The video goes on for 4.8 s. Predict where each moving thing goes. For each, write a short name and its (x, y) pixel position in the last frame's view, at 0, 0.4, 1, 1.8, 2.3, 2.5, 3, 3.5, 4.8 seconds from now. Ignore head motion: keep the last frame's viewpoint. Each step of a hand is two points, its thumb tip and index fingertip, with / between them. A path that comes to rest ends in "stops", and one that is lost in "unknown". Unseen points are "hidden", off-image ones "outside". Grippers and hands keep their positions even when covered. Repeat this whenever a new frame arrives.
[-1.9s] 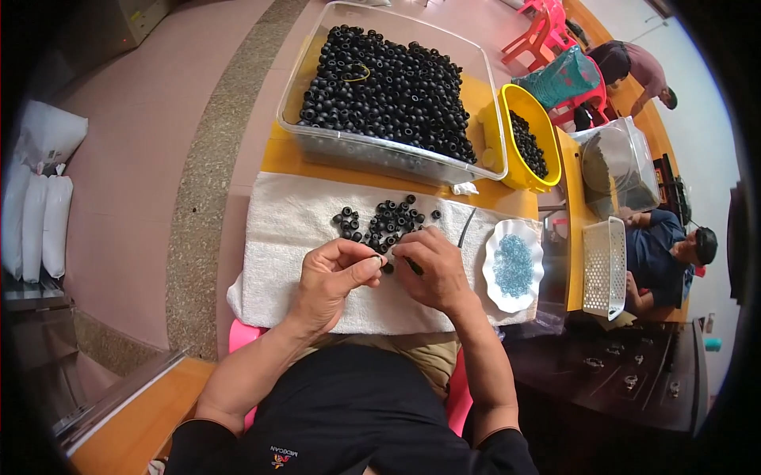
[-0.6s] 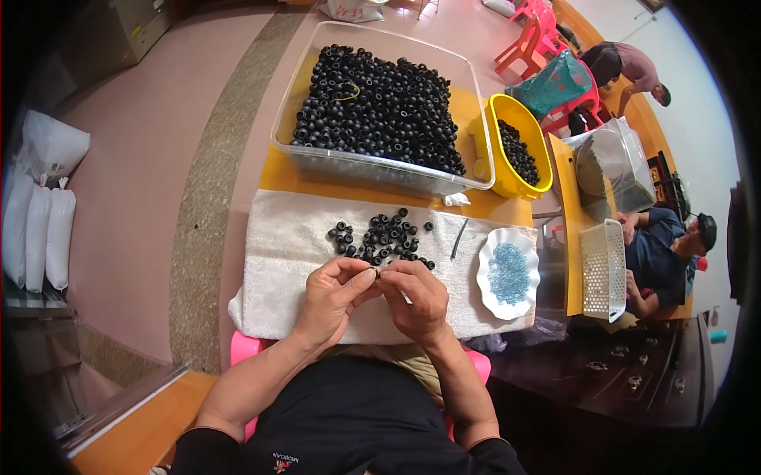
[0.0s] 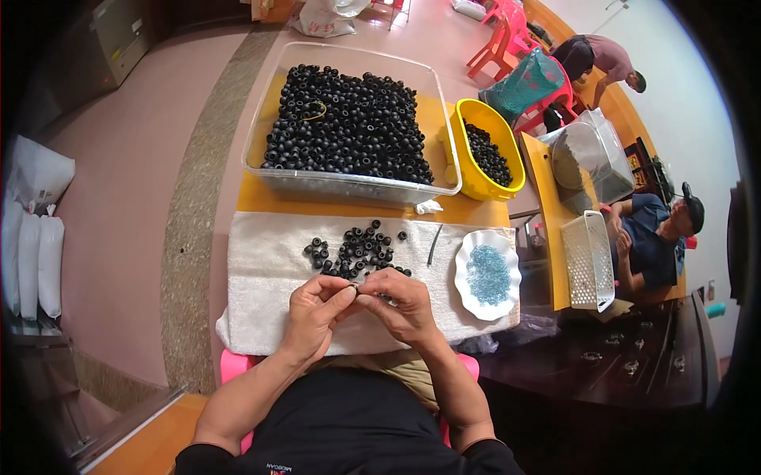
black round bead: (356, 289) (357, 291) (355, 291) (354, 287) (354, 288) (354, 287) (356, 293) (373, 301) (375, 302)
left hand: (346, 292)/(345, 285) (349, 294)/(348, 287) (346, 293)/(345, 287) (342, 291)/(341, 283) (344, 291)/(341, 285) (345, 290)/(342, 284) (348, 296)/(348, 291) (365, 304)/(366, 297) (367, 309)/(369, 301)
right hand: (361, 299)/(362, 290) (362, 302)/(365, 293) (365, 297)/(360, 286) (365, 299)/(368, 295) (369, 297)/(371, 293) (370, 296)/(373, 293) (374, 299)/(375, 293) (380, 302)/(384, 292) (379, 309)/(379, 300)

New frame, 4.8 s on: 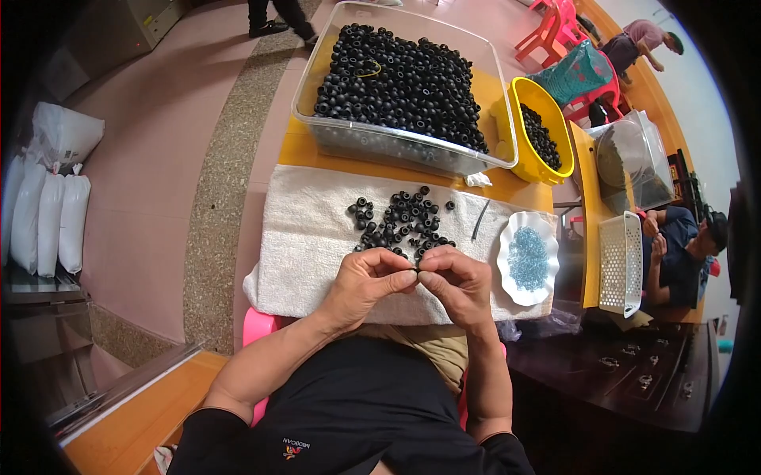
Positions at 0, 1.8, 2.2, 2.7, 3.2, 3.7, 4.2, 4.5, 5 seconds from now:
left hand: (408, 277)/(410, 269) (405, 276)/(404, 270) (403, 268)/(407, 264) (411, 276)/(416, 261) (416, 284)/(418, 265) (410, 281)/(411, 269) (410, 280)/(412, 270) (415, 285)/(415, 272) (416, 291)/(415, 279)
right hand: (420, 279)/(421, 269) (407, 279)/(409, 272) (405, 274)/(429, 255) (415, 274)/(436, 258) (417, 279)/(437, 261) (412, 283)/(439, 258) (428, 277)/(437, 256) (426, 278)/(433, 262) (426, 285)/(433, 275)

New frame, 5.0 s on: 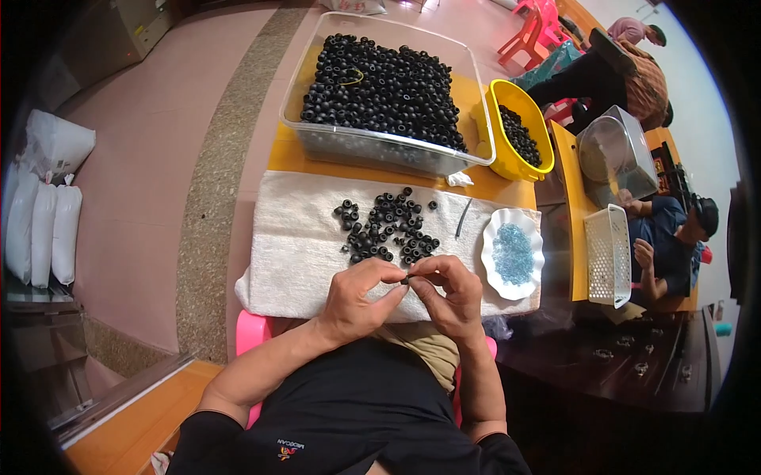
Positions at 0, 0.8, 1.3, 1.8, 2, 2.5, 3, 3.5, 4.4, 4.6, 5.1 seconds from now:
black round bead: (433, 205) (433, 205) (433, 205) (433, 205) (433, 205) (433, 205) (433, 205) (399, 271) hidden hidden (385, 252)
left hand: (402, 288)/(400, 275) (398, 290)/(400, 280) (401, 290)/(400, 283) (407, 298)/(405, 286) (404, 297)/(403, 288) (402, 284)/(400, 281) (401, 285)/(401, 281) (396, 278)/(397, 268) (395, 282)/(391, 265) (393, 276)/(392, 266) (383, 258)/(386, 248)
right hand: (412, 281)/(418, 271) (413, 284)/(418, 275) (405, 292)/(408, 280) (465, 247)/(475, 241) (528, 174)/(533, 171) (460, 216)/(459, 208) (439, 215)/(435, 201) (400, 283)/(403, 266) (396, 286)/(398, 274) (396, 286)/(398, 269) (415, 222)/(412, 209)

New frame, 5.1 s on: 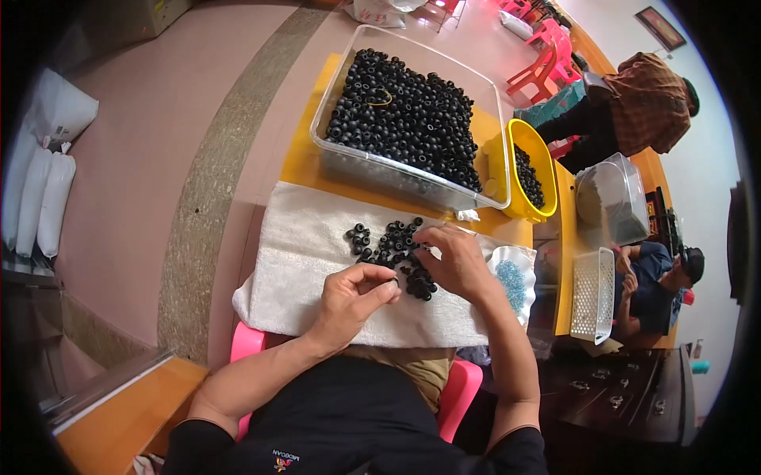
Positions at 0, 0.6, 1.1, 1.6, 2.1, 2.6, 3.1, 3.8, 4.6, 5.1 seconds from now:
black round bead: (395, 281) (380, 264) (384, 270) (394, 283) (398, 294) (401, 298) (402, 299) hidden hidden hidden
left hand: (391, 286)/(394, 276) (375, 269)/(375, 260) (380, 274)/(381, 265) (387, 286)/(388, 278) (393, 299)/(395, 291) (396, 303)/(397, 293) (395, 303)/(397, 294) (466, 308)/(462, 309) (482, 306)/(481, 311) (486, 308)/(481, 313)
right hand: (422, 252)/(421, 239) (408, 266)/(405, 256) (407, 261)/(402, 254) (487, 293)/(486, 286) (492, 293)/(490, 287) (490, 299)/(492, 294) (494, 296)/(492, 289) (496, 299)/(498, 295) (483, 311)/(485, 305) (486, 310)/(487, 306)

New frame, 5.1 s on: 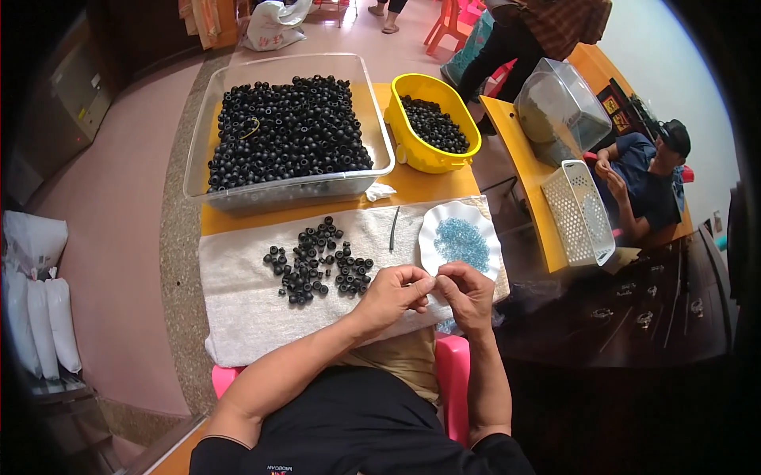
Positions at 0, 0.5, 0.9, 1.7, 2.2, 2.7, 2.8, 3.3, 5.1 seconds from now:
left hand: (432, 280)/(434, 285) (433, 276)/(434, 283) (434, 275)/(435, 283) (434, 276)/(435, 283) (436, 276)/(436, 284) (436, 279)/(438, 287) (435, 280)/(437, 287) (427, 293)/(426, 297) (418, 298)/(417, 302)
right hand: (440, 280)/(440, 276) (441, 279)/(443, 277) (438, 281)/(444, 277) (439, 281)/(445, 275) (445, 278)/(445, 274) (443, 284)/(446, 282) (444, 284)/(452, 280) (466, 249)/(472, 244) (449, 251)/(443, 243)

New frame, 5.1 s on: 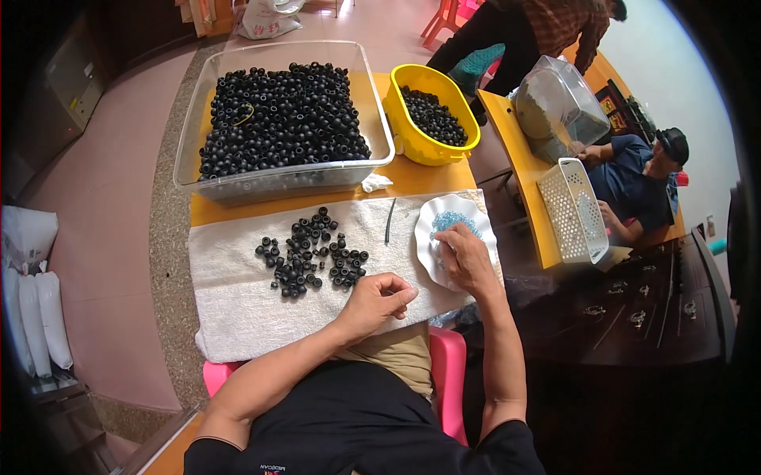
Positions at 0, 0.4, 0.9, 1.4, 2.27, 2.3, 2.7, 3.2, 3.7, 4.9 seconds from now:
left hand: (414, 292)/(412, 296) (414, 293)/(413, 294) (410, 295)/(412, 286) (393, 304)/(392, 299) (359, 310)/(356, 304) (357, 310)/(355, 304) (341, 318)/(339, 309) (339, 316)/(338, 308) (336, 312)/(336, 306) (340, 318)/(344, 289)
right hand: (446, 245)/(440, 237) (452, 244)/(449, 238) (418, 287)/(416, 282) (403, 305)/(400, 298) (369, 317)/(364, 307) (369, 316)/(363, 306) (339, 275)/(331, 266) (337, 266)/(331, 259) (353, 261)/(349, 254) (337, 294)/(339, 287)

